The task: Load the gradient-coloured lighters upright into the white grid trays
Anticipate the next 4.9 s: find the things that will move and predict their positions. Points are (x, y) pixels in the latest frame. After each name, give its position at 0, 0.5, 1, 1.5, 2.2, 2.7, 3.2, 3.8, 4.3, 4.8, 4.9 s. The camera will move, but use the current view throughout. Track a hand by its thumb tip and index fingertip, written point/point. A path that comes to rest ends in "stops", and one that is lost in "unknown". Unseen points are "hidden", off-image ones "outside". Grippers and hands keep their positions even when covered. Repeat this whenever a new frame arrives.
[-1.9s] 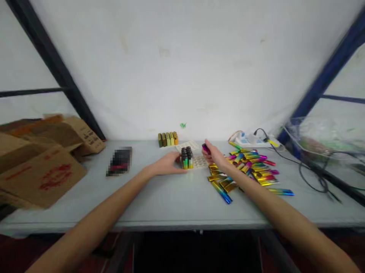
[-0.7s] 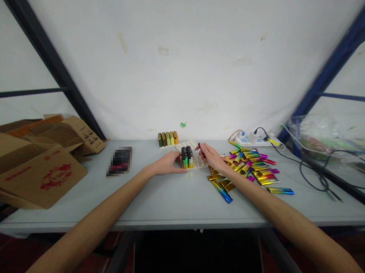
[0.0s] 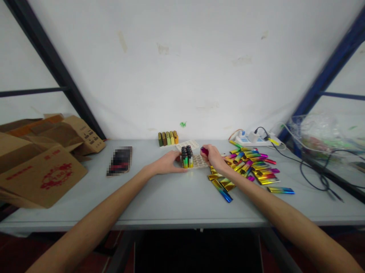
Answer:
right hand: (201, 146)/(208, 155) (199, 150)/(206, 156) (202, 148)/(207, 155) (202, 147)/(207, 155) (200, 149)/(207, 157) (200, 148)/(206, 156) (203, 146)/(208, 155) (197, 146)/(201, 154) (197, 145)/(191, 150) stops

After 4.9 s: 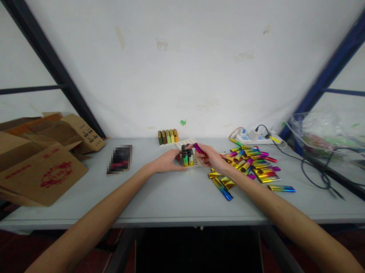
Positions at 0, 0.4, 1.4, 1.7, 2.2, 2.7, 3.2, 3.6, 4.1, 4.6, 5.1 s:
purple and gold gradient lighter: (200, 149) (197, 149) (192, 151) (198, 151) (207, 147) (205, 147) (205, 148) (204, 146) (199, 148) (197, 149) (196, 150)
right hand: (197, 144)/(190, 151) (195, 147)/(191, 151) (192, 152)/(185, 154) (197, 146)/(193, 150) (204, 139)/(207, 151) (202, 142)/(206, 152) (202, 144)/(206, 153) (201, 139)/(197, 144) (198, 144)/(200, 150) (193, 152)/(196, 151) (191, 150)/(196, 152)

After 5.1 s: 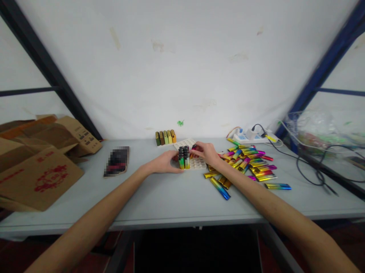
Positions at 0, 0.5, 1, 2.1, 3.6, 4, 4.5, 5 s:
silver and gold gradient lighter: hidden hidden hidden (223, 149) (200, 149) stops
right hand: (189, 151)/(194, 153) (189, 149)/(194, 151) (189, 153)/(189, 152) (216, 153)/(221, 150) (197, 146)/(199, 150) (198, 143)/(205, 152) (198, 146)/(206, 153) (199, 149)/(204, 154)

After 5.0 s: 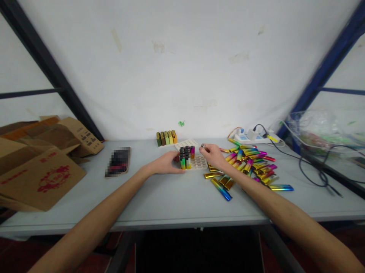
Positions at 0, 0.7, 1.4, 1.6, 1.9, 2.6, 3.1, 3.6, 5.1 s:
silver and gold gradient lighter: (204, 148) (201, 150) (195, 153) stops
red and gold gradient lighter: (221, 150) (221, 150) (221, 150) (221, 150) (218, 148) (211, 143) (209, 145) (206, 149) (209, 143)
right hand: (200, 149)/(205, 154) (198, 145)/(202, 150) (195, 155)/(196, 156) (193, 155)/(196, 154) (201, 146)/(204, 152) (209, 142)/(211, 142) (205, 140)/(206, 145) (202, 140)/(202, 148) (207, 135)/(210, 148)

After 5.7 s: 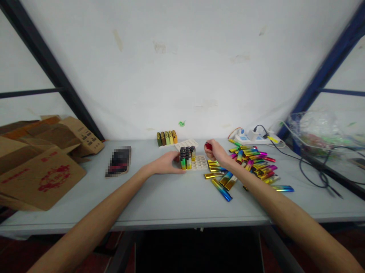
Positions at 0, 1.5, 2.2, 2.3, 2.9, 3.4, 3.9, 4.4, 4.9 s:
red and gold gradient lighter: (209, 147) (207, 145) (197, 153) (197, 154) (194, 156) stops
green and gold gradient lighter: hidden hidden hidden hidden hidden (215, 154) (211, 149) (212, 143) (209, 142)
right hand: (206, 142)/(211, 150) (207, 135)/(203, 148) (196, 148)/(198, 151) (195, 150)/(197, 152) (194, 155)/(197, 157) (208, 154)/(213, 156) (212, 153)/(213, 153) (209, 140)/(213, 142) (203, 139)/(207, 148)

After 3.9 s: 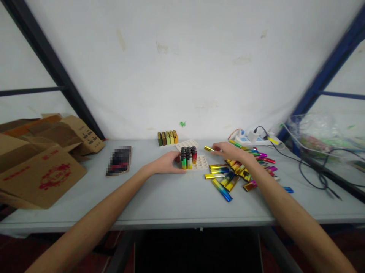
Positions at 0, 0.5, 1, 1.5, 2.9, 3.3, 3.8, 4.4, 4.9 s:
green and gold gradient lighter: (211, 149) (212, 144) (209, 143) (209, 147) (195, 159) stops
blue and gold gradient lighter: (213, 176) (213, 176) (213, 176) (213, 176) (213, 176) (213, 176) (208, 171) (207, 148) (209, 144)
right hand: (212, 153)/(213, 154) (210, 140)/(213, 143) (204, 140)/(208, 149) (204, 146)/(210, 151) (192, 161)/(198, 162) (202, 169)/(207, 166) (206, 176)/(206, 172) (202, 149)/(203, 150) (204, 141)/(207, 149)

